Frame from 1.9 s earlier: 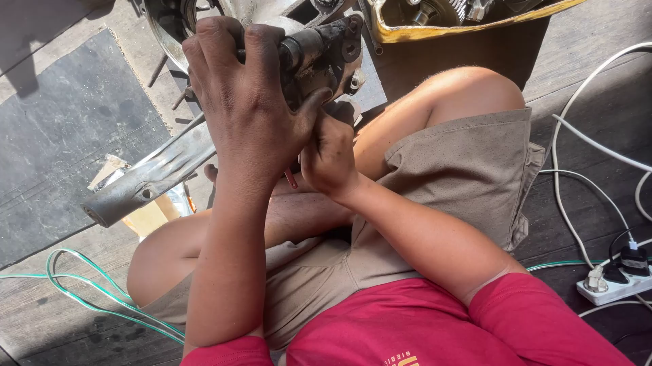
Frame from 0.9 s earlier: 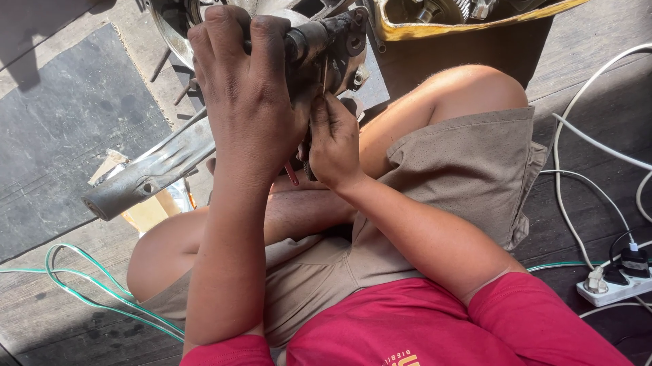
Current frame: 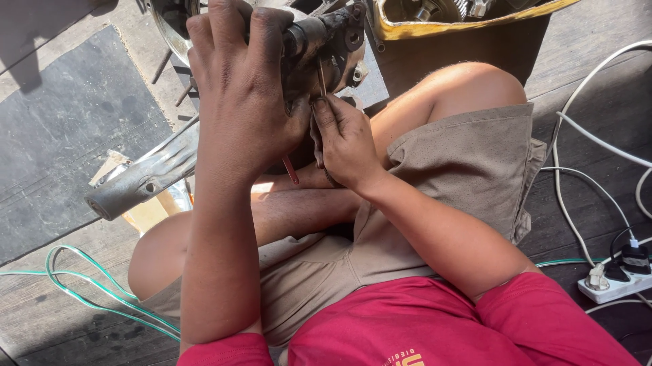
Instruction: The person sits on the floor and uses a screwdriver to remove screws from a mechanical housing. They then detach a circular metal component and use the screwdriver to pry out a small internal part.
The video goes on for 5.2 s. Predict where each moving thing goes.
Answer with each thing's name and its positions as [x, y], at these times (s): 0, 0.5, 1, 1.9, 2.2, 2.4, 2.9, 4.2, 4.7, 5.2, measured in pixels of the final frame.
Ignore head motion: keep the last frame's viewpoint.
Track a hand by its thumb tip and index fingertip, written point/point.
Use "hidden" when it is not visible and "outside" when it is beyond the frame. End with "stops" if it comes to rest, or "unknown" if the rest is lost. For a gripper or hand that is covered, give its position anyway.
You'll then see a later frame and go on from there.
screwdriver with teal and black handle: [324, 96] [322, 101] [323, 103] [335, 132] [336, 182] [329, 172] [321, 120] [333, 107] [321, 114] [325, 109]
metal engine housing: [309, 49] [314, 50] [309, 52] [281, 64] [281, 64] [281, 64] [281, 64] [291, 55] [287, 52] [289, 49]
left hand: [296, 96]/[285, 21] [304, 111]/[295, 16] [297, 111]/[291, 19] [275, 117]/[255, 92] [326, 158]/[327, 157] [236, 114]/[257, 131] [224, 60]/[226, 64] [283, 106]/[253, 37] [278, 100]/[252, 35] [277, 102]/[247, 33]
right hand: [316, 105]/[310, 124] [315, 112]/[302, 115] [319, 113]/[312, 125] [329, 141]/[333, 167] [333, 176]/[345, 201] [329, 171]/[335, 205] [324, 128]/[318, 123] [333, 115]/[328, 116] [323, 123]/[314, 127] [324, 118]/[319, 128]

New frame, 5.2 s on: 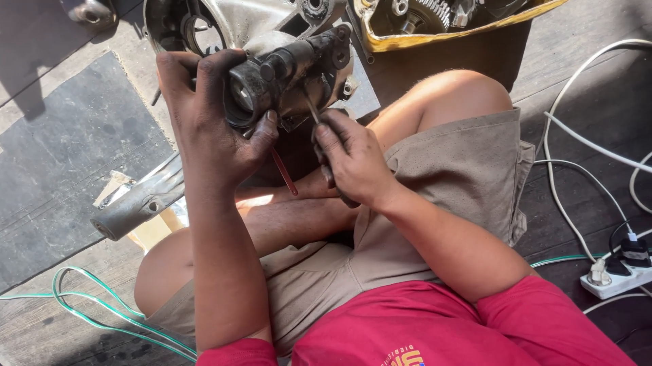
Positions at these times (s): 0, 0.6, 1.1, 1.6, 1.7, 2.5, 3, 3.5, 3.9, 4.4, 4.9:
screwdriver with teal and black handle: [318, 122] [321, 120] [309, 189] [338, 93] [332, 85] [328, 93] [333, 89] [331, 84] [328, 91] [349, 133] [358, 165]
metal engine housing: [280, 69] [278, 70] [275, 74] [270, 55] [268, 51] [269, 52] [274, 53] [275, 55] [278, 53] [274, 61] [274, 61]
left hand: [272, 117]/[241, 57] [269, 118]/[240, 61] [303, 177]/[307, 187] [276, 89]/[254, 60] [273, 84]/[260, 58] [272, 87]/[259, 61] [273, 89]/[260, 63] [276, 88]/[265, 62] [272, 85]/[259, 62] [271, 128]/[230, 109] [333, 151]/[330, 148]
right hand: [317, 130]/[313, 140] [319, 125]/[317, 138] [316, 193]/[309, 197] [356, 110]/[359, 101] [360, 110]/[349, 79] [345, 112]/[349, 105] [351, 106]/[355, 101] [348, 101]/[350, 96] [340, 107]/[339, 97] [357, 141]/[357, 137] [367, 164]/[365, 175]

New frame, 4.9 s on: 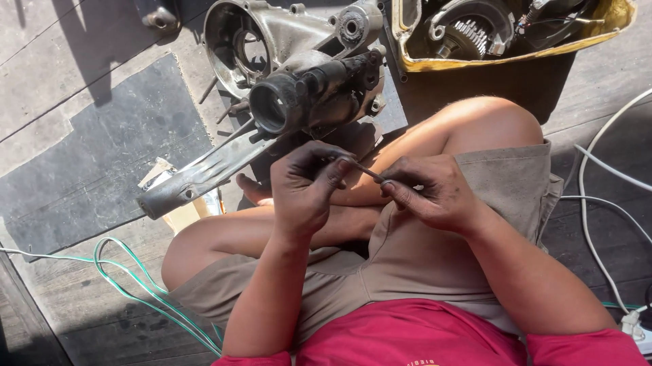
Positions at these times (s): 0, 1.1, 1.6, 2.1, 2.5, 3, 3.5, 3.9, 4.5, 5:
screwdriver with teal and black handle: [377, 178] [359, 173] [351, 133] [347, 128] [360, 125] [364, 110] [352, 117] [364, 109] [365, 105] [460, 184]
metal engine housing: [301, 79] [301, 79] [301, 79] [301, 79] [310, 69] [308, 62] [311, 59] [312, 63] [309, 62] [303, 59]
left hand: [354, 163]/[352, 159] [330, 161]/[334, 162] [261, 153]/[268, 153] [282, 143]/[228, 93] [325, 94]/[268, 14] [317, 82]/[269, 23] [311, 82]/[269, 28] [312, 89]/[273, 35] [310, 89]/[269, 37] [305, 86]/[264, 34]
right hand: [386, 178]/[383, 188] [365, 175]/[368, 180] [356, 139]/[344, 145] [344, 135]/[338, 135] [357, 124]/[353, 132] [360, 118]/[357, 125] [349, 122]/[345, 123] [363, 122]/[360, 125] [370, 115]/[368, 113] [474, 147]/[444, 108]

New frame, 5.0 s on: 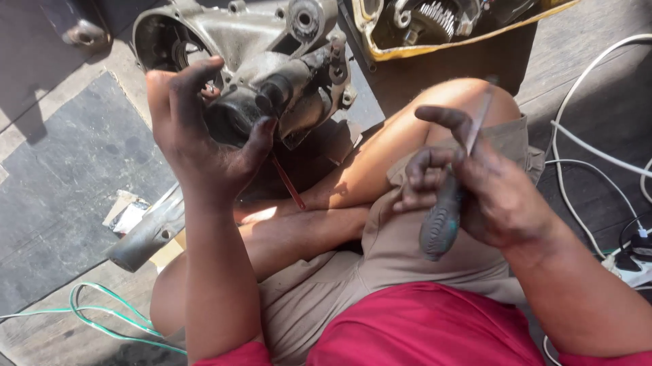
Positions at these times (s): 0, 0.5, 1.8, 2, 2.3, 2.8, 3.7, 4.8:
screwdriver with teal and black handle: [453, 188] [416, 220] [368, 141] [378, 154] [384, 185] [402, 188] [355, 126] [361, 134]
metal engine housing: [267, 81] [267, 79] [259, 88] [261, 98] stops
left hand: [275, 111]/[220, 63] [274, 115]/[219, 65] [253, 118]/[203, 67] [248, 136]/[183, 112] [347, 200]/[314, 143] [318, 190]/[308, 195] [313, 181]/[308, 176] [238, 107]/[216, 82]
right hand: [463, 153]/[423, 110] [413, 236]/[396, 162] [386, 159]/[349, 131] [398, 174]/[361, 146] [402, 199]/[376, 183] [425, 200]/[399, 180] [357, 140]/[339, 110] [365, 149]/[346, 118]

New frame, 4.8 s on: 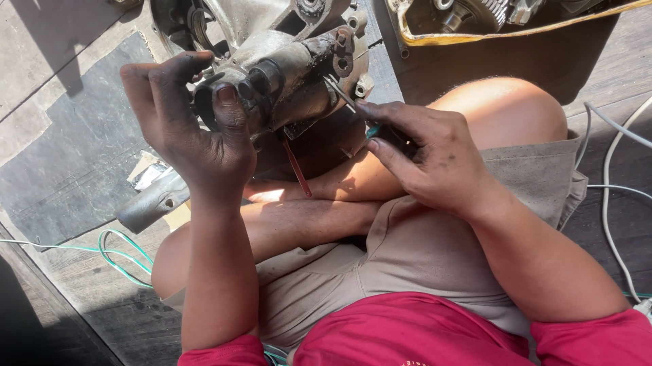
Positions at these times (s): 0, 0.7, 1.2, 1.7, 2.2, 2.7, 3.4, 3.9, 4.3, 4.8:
screwdriver with teal and black handle: [373, 128] [383, 195] [375, 148] [367, 89] [387, 122] [367, 141] [336, 143] [326, 142] [326, 156] [335, 167]
metal engine housing: [265, 71] [276, 83] [276, 83] [303, 72] [308, 78] [301, 76] [300, 74] [339, 67] [306, 86] [306, 86]
left hand: [228, 88]/[210, 57] [308, 185]/[308, 177] [281, 180]/[281, 167] [285, 105]/[261, 79] [280, 104]/[254, 79] [282, 131]/[251, 88] [276, 114]/[252, 82] [315, 65]/[288, 40] [264, 104]/[185, 42] [317, 172]/[310, 169]
right hand: [375, 145]/[357, 108] [396, 215]/[372, 188] [378, 164]/[368, 128] [396, 130]/[373, 86] [391, 129]/[377, 84] [365, 154]/[361, 111] [330, 158]/[348, 111] [318, 157]/[331, 122] [319, 171]/[327, 144] [343, 186]/[343, 172]

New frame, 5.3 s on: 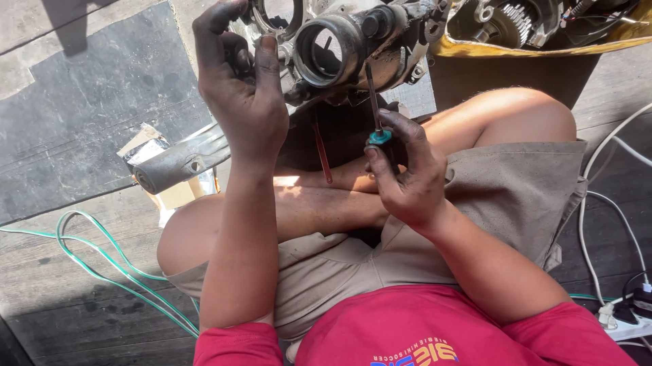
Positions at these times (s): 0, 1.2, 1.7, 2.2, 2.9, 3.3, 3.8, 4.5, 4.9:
screwdriver with teal and black handle: [379, 135] [430, 112] [380, 125] [378, 93] [373, 98] [382, 91] [370, 101] stops
metal engine housing: [351, 41] [351, 41] [379, 42] [388, 43] stops
right hand: [373, 151]/[382, 114] [427, 115]/[447, 80] [373, 129]/[398, 85] [363, 102]/[403, 55] [358, 105]/[398, 57] [364, 100]/[407, 52] [356, 106]/[398, 60] [356, 105]/[396, 56] [348, 112]/[387, 64]

